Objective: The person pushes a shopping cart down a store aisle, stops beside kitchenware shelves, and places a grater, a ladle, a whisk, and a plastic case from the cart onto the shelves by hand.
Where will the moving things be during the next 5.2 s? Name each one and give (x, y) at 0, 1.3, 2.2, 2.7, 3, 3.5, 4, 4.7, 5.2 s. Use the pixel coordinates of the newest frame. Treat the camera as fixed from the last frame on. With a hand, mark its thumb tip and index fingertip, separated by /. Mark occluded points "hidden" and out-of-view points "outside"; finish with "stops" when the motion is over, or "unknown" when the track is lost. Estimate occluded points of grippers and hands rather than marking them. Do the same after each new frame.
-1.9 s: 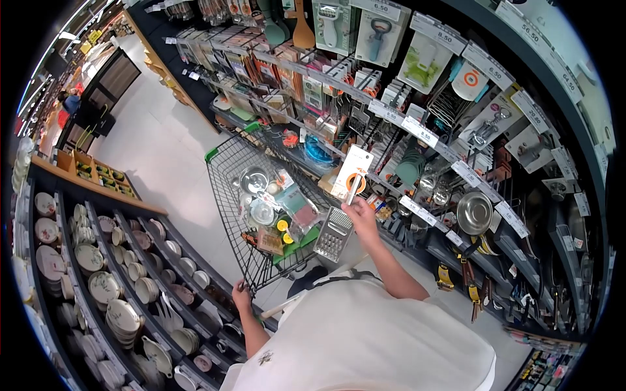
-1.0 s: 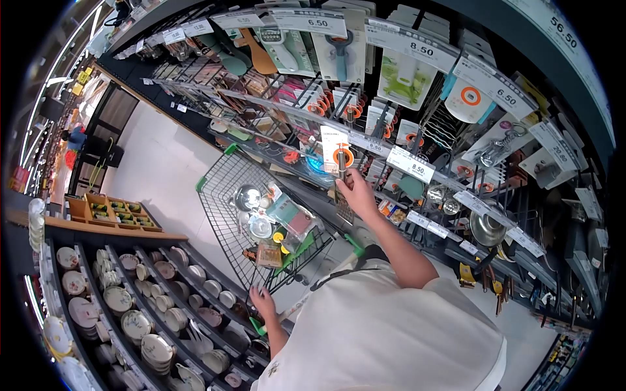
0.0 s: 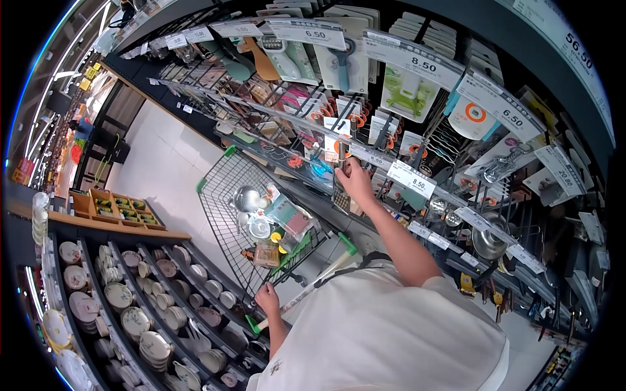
flat metal grater with white and orange card: (340, 166) (339, 147) hidden hidden hidden hidden hidden hidden hidden
left hand: (269, 284)/(270, 287) (267, 284)/(268, 285) (267, 285)/(267, 286) (270, 286)/(269, 287) (271, 287)/(271, 288) (260, 288)/(260, 286) (260, 294)/(263, 295) stops
right hand: (337, 171)/(346, 165) (342, 145)/(353, 141) (331, 242)/(327, 231) (336, 235)/(330, 230) (338, 233)/(330, 229) (336, 233)/(332, 228) (338, 238)/(335, 229) (340, 240)/(335, 229) (337, 235)/(333, 223)

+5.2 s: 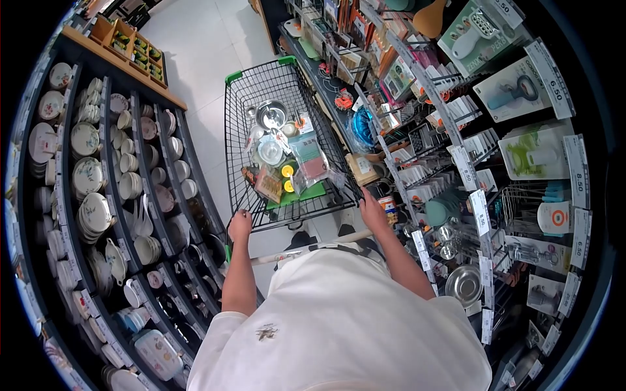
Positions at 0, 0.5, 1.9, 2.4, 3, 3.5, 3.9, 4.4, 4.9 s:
steel ladle with white and orange card: (255, 136) (255, 136) (247, 131) (293, 179) (393, 285) (415, 310) (417, 313) (434, 303) (443, 293)
left hand: (246, 213)/(246, 213) (242, 168)/(248, 169) (247, 137)/(252, 131) (279, 200)/(283, 190) (383, 286)/(384, 281) (414, 291)/(404, 291) (431, 275)/(424, 275) (457, 279)/(459, 273) (474, 270)/(476, 267)
right hand: (361, 201)/(364, 187) (363, 207)/(366, 193) (366, 259)/(378, 245) (385, 245)/(398, 232) (381, 276)/(382, 268) (398, 309)/(395, 303) (399, 321)/(394, 320) (412, 313)/(408, 311) (420, 301)/(419, 297)

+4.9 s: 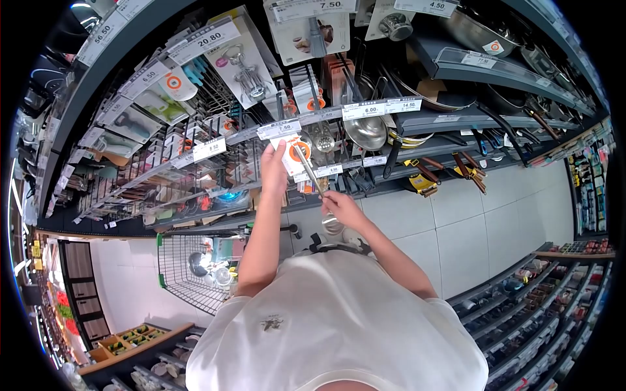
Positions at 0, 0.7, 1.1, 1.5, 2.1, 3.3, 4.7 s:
wire shopping cart with green trim: (203, 269) (203, 269) (203, 269) (203, 269) (203, 269) (221, 271) (241, 294)
steel ladle with white and orange card: (311, 176) (301, 159) (295, 150) (295, 130) (298, 137) stops
left hand: (281, 142)/(286, 136) (277, 131)/(278, 128) (272, 127)/(272, 125) (277, 114)/(278, 122) (258, 176)/(257, 172) (242, 293)/(248, 296) (291, 303)/(294, 303)
right hand: (325, 201)/(322, 200) (323, 204)/(323, 190) (343, 218)/(343, 207) (353, 220)/(353, 211) (357, 221)/(357, 213) (308, 230)/(302, 226) (285, 241)/(281, 237)

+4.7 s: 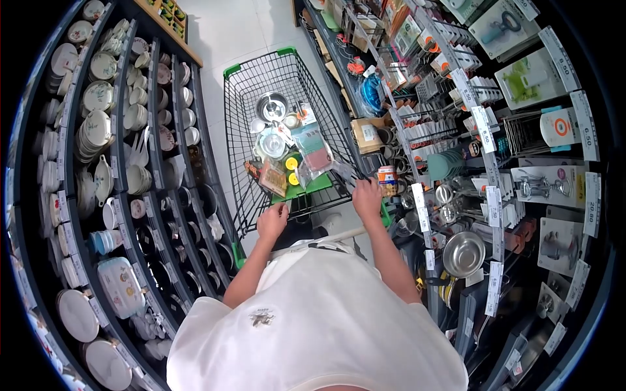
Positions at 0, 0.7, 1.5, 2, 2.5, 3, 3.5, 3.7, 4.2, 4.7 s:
wire whisk with white and orange card: (302, 113) (302, 113) (302, 113) (302, 113) (301, 110) (296, 134) (387, 237) (398, 213) (420, 190) (437, 183)
left hand: (285, 207)/(284, 208) (278, 207)/(277, 207) (295, 160)/(299, 162) (305, 126)/(305, 131) (298, 112)/(298, 109) (268, 142)/(277, 139) (345, 232)/(345, 227) (385, 198)/(388, 192) (432, 169)/(429, 153) (455, 152)/(456, 153)
right hand: (356, 189)/(359, 184) (354, 196)/(355, 193) (352, 202)/(353, 194) (352, 200)/(351, 191) (352, 199)/(353, 188) (362, 196)/(377, 182) (384, 227)/(402, 216) (395, 234)/(412, 228) (402, 231)/(419, 230) (404, 226)/(421, 218)

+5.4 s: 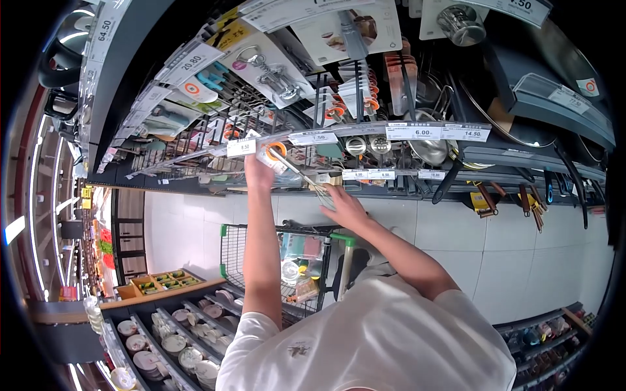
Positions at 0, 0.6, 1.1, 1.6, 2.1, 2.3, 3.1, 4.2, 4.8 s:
wire shopping cart with green trim: (282, 266) (282, 266) (282, 266) (282, 266) (282, 266) (282, 266) (285, 269) (285, 284) (290, 294)
wire whisk with white and orange card: (294, 170) (295, 169) (292, 165) (270, 147) hidden hidden hidden hidden hidden
left hand: (250, 143)/(260, 136) (247, 137)/(258, 132) (250, 133)/(257, 130) (252, 123)/(252, 120) (259, 208)/(252, 203) (264, 284)/(255, 284) (302, 329)/(303, 329) (306, 339)/(307, 338) (311, 344)/(311, 344)
right hand: (322, 208)/(328, 184) (327, 208)/(332, 184) (367, 218)/(371, 199) (414, 240)/(420, 225) (399, 235)/(400, 224) (373, 227)/(374, 217) (323, 247)/(318, 235) (331, 262)/(327, 249) (339, 272)/(335, 258)

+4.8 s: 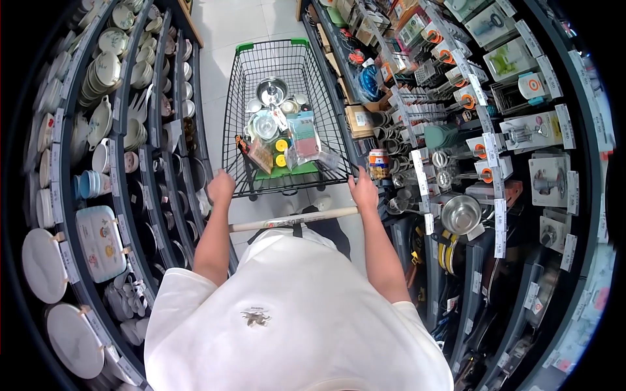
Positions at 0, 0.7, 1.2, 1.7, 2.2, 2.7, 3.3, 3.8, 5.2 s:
wire shopping cart with green trim: (278, 125) (276, 136) (279, 140) (276, 144) (280, 145) (278, 140) (278, 140) (278, 140) (279, 109)
clear plastic case in wrapper with blue label: (330, 157) (330, 157) (333, 171) (337, 169) (346, 152) (332, 175) (363, 186) (358, 186) (349, 131)
left hand: (227, 176)/(223, 176) (237, 191)/(229, 193) (240, 199)/(231, 200) (241, 204)/(232, 204) (242, 201)/(230, 198) (274, 181)/(284, 168) (311, 214)/(324, 208) (309, 211)/(320, 208) (224, 162)/(228, 153)
right hand: (352, 177)/(362, 167) (359, 188)/(360, 178) (333, 187)/(338, 183) (348, 171)/(348, 168) (384, 157)/(383, 153) (384, 172)/(385, 165) (422, 190)/(395, 164) (402, 200)/(387, 168) (372, 116)/(372, 95)

